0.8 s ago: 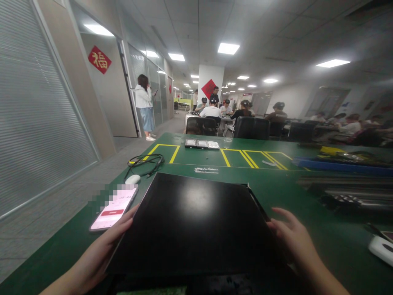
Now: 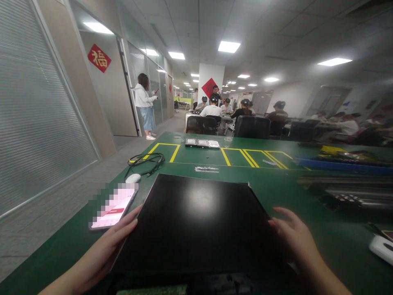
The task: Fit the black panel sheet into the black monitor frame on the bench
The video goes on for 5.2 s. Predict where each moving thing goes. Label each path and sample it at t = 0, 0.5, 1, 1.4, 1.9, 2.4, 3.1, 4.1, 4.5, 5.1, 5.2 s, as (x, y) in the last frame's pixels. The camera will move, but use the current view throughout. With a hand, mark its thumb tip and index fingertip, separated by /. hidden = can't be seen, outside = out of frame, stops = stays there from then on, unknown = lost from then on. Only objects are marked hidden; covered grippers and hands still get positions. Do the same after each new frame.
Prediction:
left hand: (140, 216)/(141, 206) (140, 214)/(142, 207) (141, 213)/(143, 207) (142, 213)/(143, 207) (143, 214)/(143, 208) (143, 213)/(143, 208) (143, 216)/(144, 208) (144, 224)/(141, 209) (146, 226)/(143, 209) (148, 228)/(145, 208) (148, 228)/(145, 207)

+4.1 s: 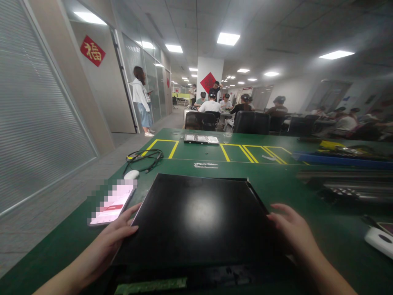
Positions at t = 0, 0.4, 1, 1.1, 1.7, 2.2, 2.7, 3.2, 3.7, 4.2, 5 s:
right hand: (272, 212)/(271, 207) (271, 213)/(270, 209) (270, 214)/(269, 210) (270, 214)/(268, 210) (269, 214)/(268, 211) (269, 215)/(267, 213) (268, 216)/(267, 216) (268, 216)/(266, 219) stops

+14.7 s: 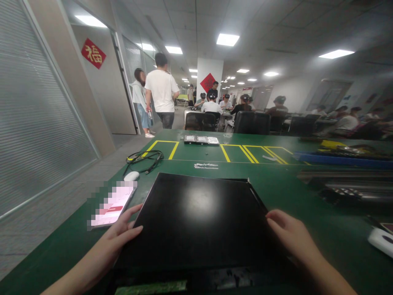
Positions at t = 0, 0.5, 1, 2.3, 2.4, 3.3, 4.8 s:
left hand: (146, 223)/(144, 203) (146, 223)/(143, 202) (147, 226)/(144, 202) (139, 226)/(147, 208) (141, 228)/(148, 210) (141, 229)/(147, 214) (130, 278)/(150, 251)

